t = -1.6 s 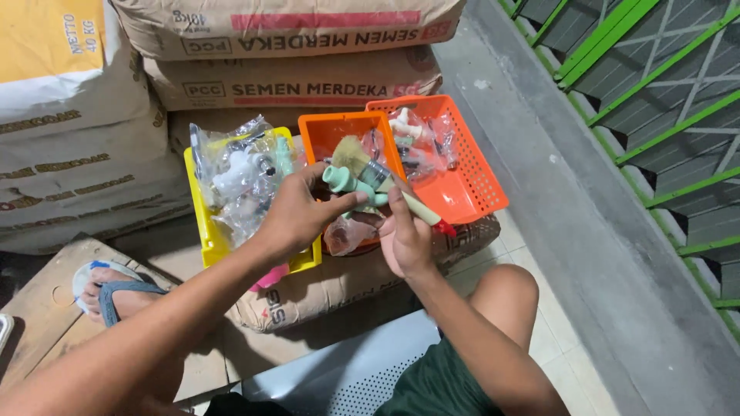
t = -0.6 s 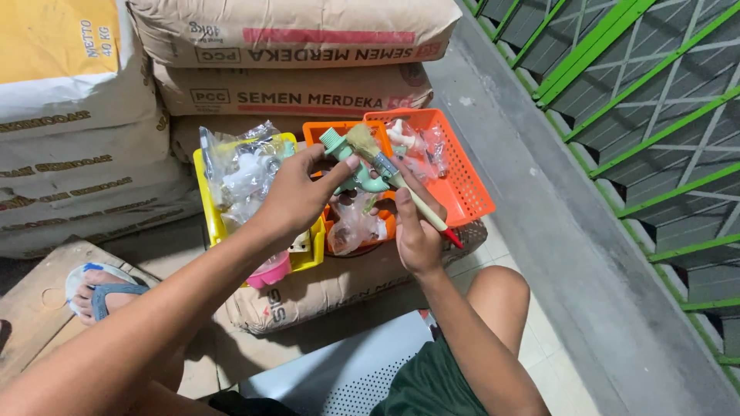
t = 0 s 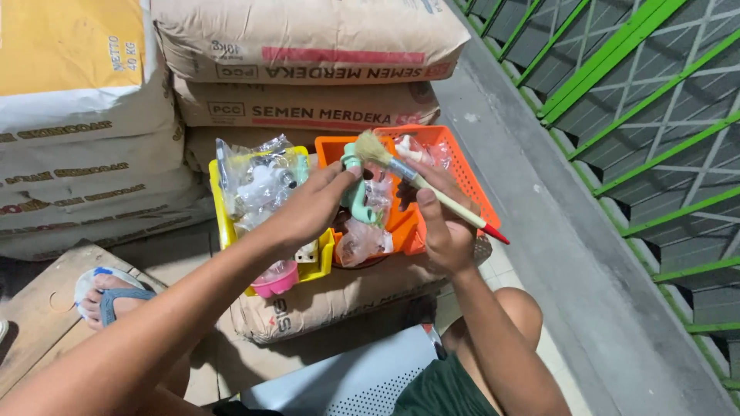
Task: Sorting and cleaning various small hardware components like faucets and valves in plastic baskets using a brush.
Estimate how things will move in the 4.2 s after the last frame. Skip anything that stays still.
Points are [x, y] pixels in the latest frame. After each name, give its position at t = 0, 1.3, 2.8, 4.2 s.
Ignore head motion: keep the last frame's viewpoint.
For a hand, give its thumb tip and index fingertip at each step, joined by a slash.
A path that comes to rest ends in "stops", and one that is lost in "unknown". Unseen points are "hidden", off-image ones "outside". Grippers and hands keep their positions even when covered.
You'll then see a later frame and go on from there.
mint green plastic faucet: [354, 187] [349, 216] [345, 207] [351, 196]
paintbrush with red-tipped cream handle: [430, 187] [427, 200] [418, 218] [428, 201]
left hand: [349, 168]/[355, 176] [345, 232]/[344, 223] [345, 162]/[353, 196] [351, 205]/[355, 186]
right hand: [425, 186]/[410, 161] [434, 196]/[405, 190] [409, 216]/[391, 207] [418, 197]/[404, 196]

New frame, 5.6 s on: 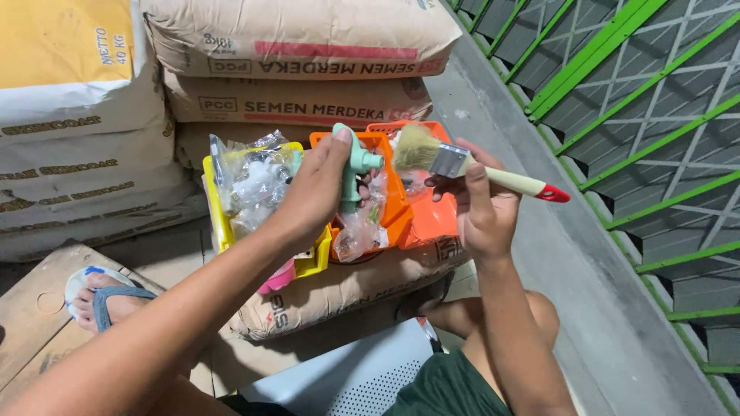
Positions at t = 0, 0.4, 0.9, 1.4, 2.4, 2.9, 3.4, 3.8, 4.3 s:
mint green plastic faucet: [355, 165] [358, 192] [358, 198] [358, 175] [366, 172] [360, 175] [353, 174] [353, 190] [339, 195]
paintbrush with red-tipped cream handle: [479, 171] [453, 177] [460, 205] [477, 193] [468, 196] [474, 190] [462, 190] [439, 202] [435, 200]
left hand: [339, 130]/[362, 154] [349, 159]/[363, 179] [354, 161]/[367, 192] [354, 165]/[370, 172] [369, 186]/[366, 166] [361, 192]/[355, 170] [363, 190]/[359, 165] [341, 180]/[344, 181] [340, 182]/[340, 183]
right hand: [478, 166]/[462, 142] [425, 179]/[415, 155] [436, 200]/[414, 186] [463, 189]/[445, 161] [443, 191]/[427, 170] [453, 182]/[438, 157] [446, 184]/[428, 162] [426, 196]/[408, 173] [425, 193]/[402, 170]

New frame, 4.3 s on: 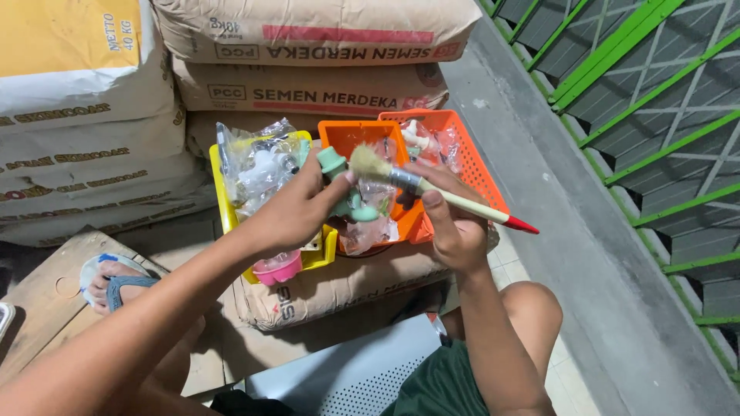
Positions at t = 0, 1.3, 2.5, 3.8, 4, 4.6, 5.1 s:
mint green plastic faucet: [345, 188] [347, 206] [337, 209] [341, 205] [350, 198] [337, 172] [344, 191]
paintbrush with red-tipped cream handle: [442, 194] [412, 190] [414, 203] [432, 207] [446, 201] [457, 207] [445, 202]
left hand: [346, 175]/[346, 175] [349, 195]/[347, 190] [343, 194]/[341, 187] [351, 200]/[348, 171] [359, 190]/[360, 184] [339, 138]/[351, 140] [348, 155]/[360, 168]
right hand: [432, 188]/[409, 163] [396, 181]/[378, 156] [397, 197]/[377, 172] [410, 203]/[392, 182] [422, 193]/[410, 166] [448, 206]/[423, 190] [436, 200]/[412, 182]

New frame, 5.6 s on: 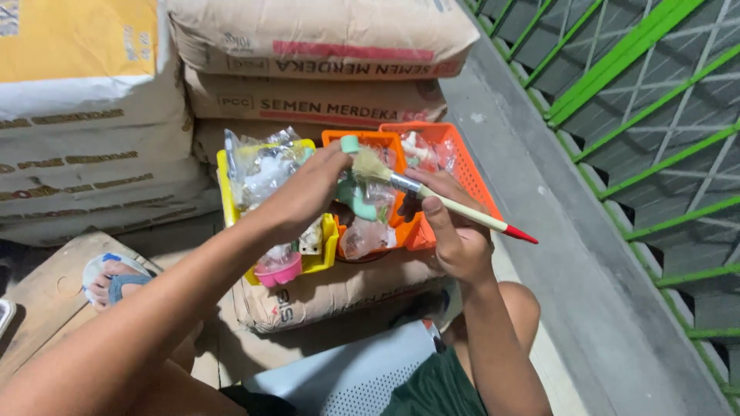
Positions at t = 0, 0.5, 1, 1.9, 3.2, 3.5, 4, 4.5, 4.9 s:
mint green plastic faucet: [353, 183] [351, 181] [351, 176] [343, 176] [332, 186] [337, 190] [340, 190] [339, 185] [340, 173]
paintbrush with red-tipped cream handle: [443, 201] [435, 200] [435, 189] [422, 185] [411, 198] [413, 198] [407, 212] [418, 190] [410, 186]
left hand: [343, 153]/[350, 151] [349, 154]/[350, 149] [347, 149]/[360, 143] [337, 146]/[346, 140] [338, 160]/[342, 183] [342, 157]/[340, 178] [351, 156]/[344, 180] [346, 160]/[345, 187] [348, 146]/[343, 174]
right hand: [431, 195]/[410, 174] [417, 202]/[404, 179] [419, 182]/[404, 156] [406, 182]/[390, 158] [400, 196]/[382, 186] [399, 199]/[386, 188] [383, 214]/[365, 205] [401, 189]/[390, 180] [406, 189]/[390, 199]

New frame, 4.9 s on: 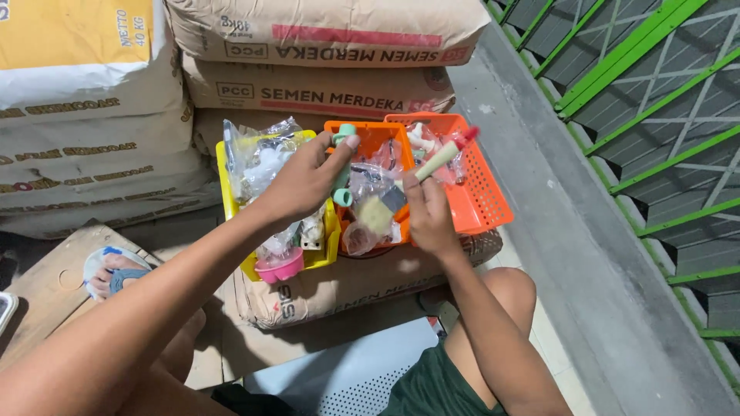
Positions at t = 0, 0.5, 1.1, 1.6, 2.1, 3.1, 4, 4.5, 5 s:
mint green plastic faucet: [343, 165] [381, 192] [367, 180] [393, 178] [402, 172] [401, 193] [405, 186] [411, 181] [401, 186]
paintbrush with red-tipped cream handle: [416, 179] [371, 195] [340, 190] [358, 186] [369, 172] [324, 146] [359, 157] [365, 154] [363, 160]
left hand: [351, 136]/[347, 166] [401, 166]/[398, 177] [370, 151]/[362, 162] [389, 164]/[373, 162] [374, 178]/[381, 158] [352, 161]/[350, 145] [375, 165]/[383, 149] [387, 162]/[392, 147] [380, 172]/[385, 162]
right hand: [413, 182]/[396, 192] [367, 217]/[359, 209] [352, 237]/[347, 241] [404, 190]/[393, 168] [410, 182]/[389, 151] [432, 180]/[391, 168] [433, 170]/[394, 157] [437, 169]/[401, 153] [427, 177]/[395, 170]

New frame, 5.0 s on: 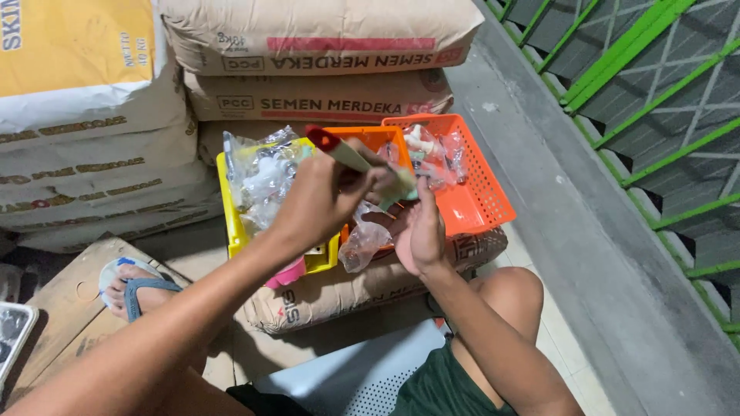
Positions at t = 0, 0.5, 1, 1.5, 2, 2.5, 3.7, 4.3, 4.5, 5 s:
mint green plastic faucet: [402, 190] [403, 180] [396, 172] [401, 187] [402, 192] [404, 183] [398, 193] [404, 178] [404, 187] [388, 195]
paintbrush with red-tipped cream handle: [362, 165] [376, 174] [356, 166] [355, 155] [349, 154] [374, 185] [309, 124] [320, 144] [311, 128] [287, 116]
left hand: [378, 176]/[384, 166] [382, 188]/[385, 178] [375, 176]/[379, 167] [370, 168]/[376, 155] [369, 164]/[375, 154] [386, 199]/[392, 189] [348, 138]/[346, 122] [356, 164]/[357, 146] [337, 142]/[337, 128] [322, 130]/[322, 116]
right hand: [428, 180]/[397, 174] [432, 175]/[399, 155] [428, 172]/[400, 151] [425, 177]/[395, 160] [426, 178]/[392, 163] [437, 174]/[400, 162] [379, 207]/[386, 203] [411, 192]/[412, 204] [412, 199]/[399, 197] [397, 204]/[390, 164]

